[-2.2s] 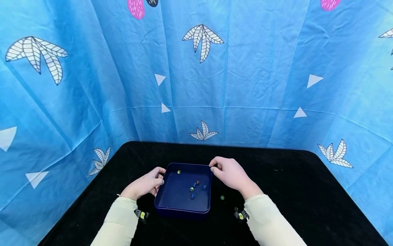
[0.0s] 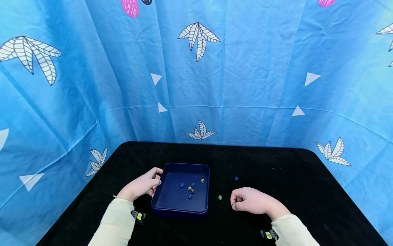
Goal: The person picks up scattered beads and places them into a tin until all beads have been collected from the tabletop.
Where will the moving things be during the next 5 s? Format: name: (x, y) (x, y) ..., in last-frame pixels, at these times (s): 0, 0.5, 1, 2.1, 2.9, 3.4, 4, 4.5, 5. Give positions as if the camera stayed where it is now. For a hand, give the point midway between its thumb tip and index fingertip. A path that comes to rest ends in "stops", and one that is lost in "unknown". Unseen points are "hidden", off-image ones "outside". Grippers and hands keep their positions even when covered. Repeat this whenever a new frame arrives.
reddish-brown glass bead: (229, 202) (224, 193) (218, 183) (187, 171) (198, 178) stops
right hand: (232, 208) (228, 200) (216, 184) (184, 173) (203, 168) (218, 175) (218, 191) (218, 200) (217, 192)

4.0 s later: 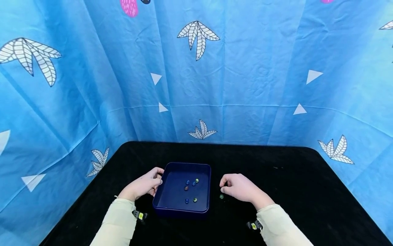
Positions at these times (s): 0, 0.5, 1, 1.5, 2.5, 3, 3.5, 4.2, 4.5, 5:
green glass bead: (222, 196) (222, 198) (220, 189) (209, 177) (195, 190) stops
blue glass bead: (237, 178) (237, 178) (237, 178) (237, 178) (237, 178) (237, 178) (237, 178) (237, 180) (237, 179) (231, 172)
right hand: (219, 190) (219, 200) (218, 192) (207, 178) (194, 174) (217, 170) (231, 171) (236, 182) (236, 182) (229, 173)

